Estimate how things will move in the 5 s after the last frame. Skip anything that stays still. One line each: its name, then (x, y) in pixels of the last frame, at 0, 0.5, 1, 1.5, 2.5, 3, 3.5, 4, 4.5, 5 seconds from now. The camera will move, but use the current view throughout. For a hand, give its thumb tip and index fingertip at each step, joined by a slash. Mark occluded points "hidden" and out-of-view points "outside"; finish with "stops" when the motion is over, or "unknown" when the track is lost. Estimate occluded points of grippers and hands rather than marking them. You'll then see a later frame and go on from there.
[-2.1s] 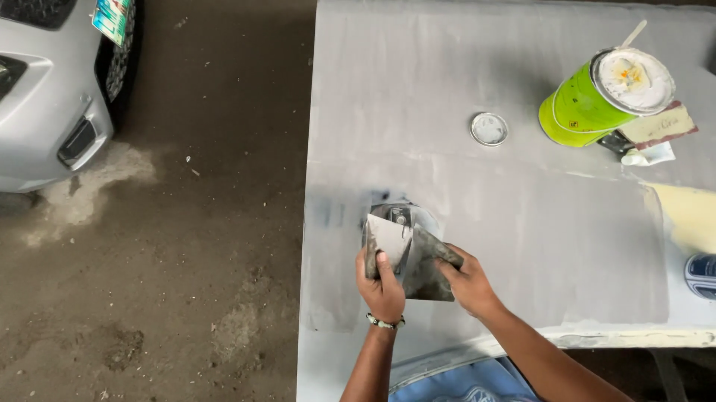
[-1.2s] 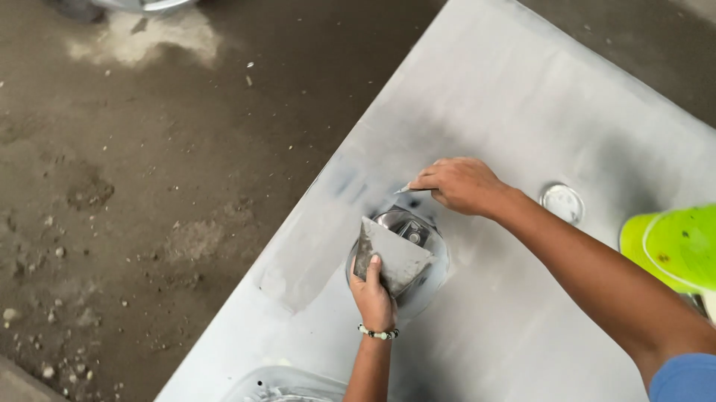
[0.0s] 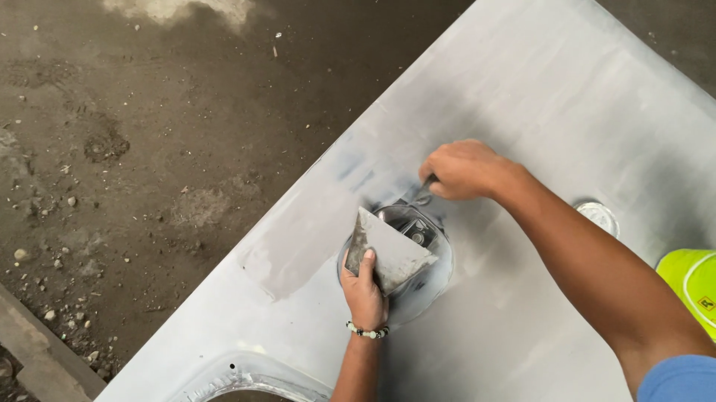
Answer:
metal putty spreader with gray filler: (387, 250) (386, 250) (387, 250) (388, 251) (390, 248) (383, 249) (382, 249) (386, 251) (390, 257) (425, 276)
dark stained metal putty spreader: (424, 185) (415, 175) (410, 179) (444, 188) (425, 179) (428, 166) (429, 175) (459, 191) (492, 232) (503, 300)
left hand: (369, 251)/(368, 237) (367, 250)/(366, 236) (367, 250)/(367, 237) (370, 252)/(369, 236) (373, 250)/(375, 238) (368, 250)/(369, 239) (366, 250)/(367, 237) (369, 252)/(369, 238) (373, 256)/(374, 243) (405, 275)/(405, 263)
right hand: (442, 185)/(433, 187) (429, 175)/(420, 173) (425, 181)/(410, 179) (444, 209)/(422, 200) (424, 192)/(405, 194) (430, 187)/(407, 191) (433, 197)/(411, 200) (460, 215)/(440, 216) (501, 248)/(475, 248) (507, 306)/(490, 279)

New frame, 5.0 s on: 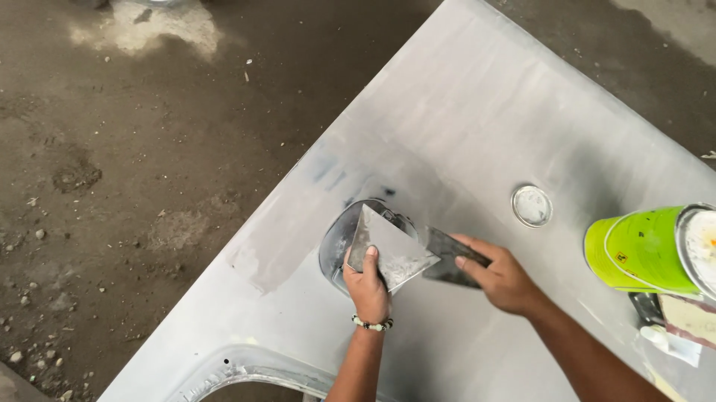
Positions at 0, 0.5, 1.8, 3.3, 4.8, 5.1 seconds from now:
metal putty spreader with gray filler: (389, 249) (367, 245) (357, 230) (381, 235) (353, 230) (351, 230)
dark stained metal putty spreader: (454, 259) (452, 271) (388, 156) (441, 223) (398, 162) (412, 170)
left hand: (371, 249)/(372, 240) (350, 248)/(347, 239) (343, 234)/(342, 229) (365, 235)/(360, 223) (337, 231)/(333, 220) (335, 231)/(332, 222)
right hand: (457, 262)/(443, 244) (455, 265)/(444, 251) (395, 165)/(371, 170) (448, 227)/(430, 210) (401, 181)/(378, 183) (416, 189)/(393, 193)

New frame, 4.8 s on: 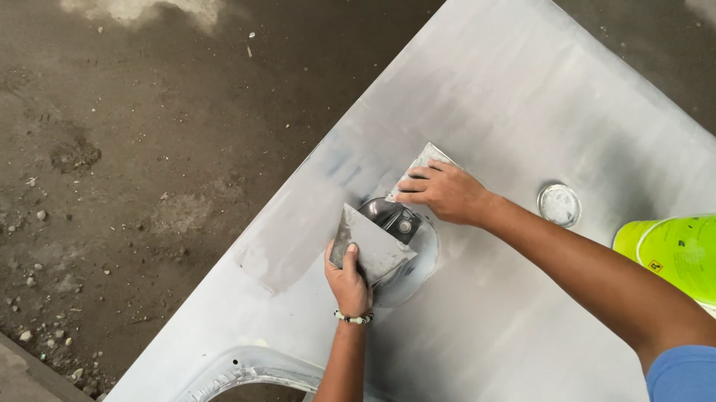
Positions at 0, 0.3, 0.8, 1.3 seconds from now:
metal putty spreader with gray filler: (369, 245) (367, 245) (374, 250) (408, 238)
dark stained metal putty spreader: (421, 174) (436, 183) (477, 237) (466, 331)
left hand: (353, 246)/(348, 234) (350, 246)/(346, 235) (356, 250)/(351, 237) (389, 240)/(383, 228)
right hand: (424, 196)/(398, 197) (440, 204)/(414, 207) (491, 247)/(461, 247) (471, 331)/(459, 309)

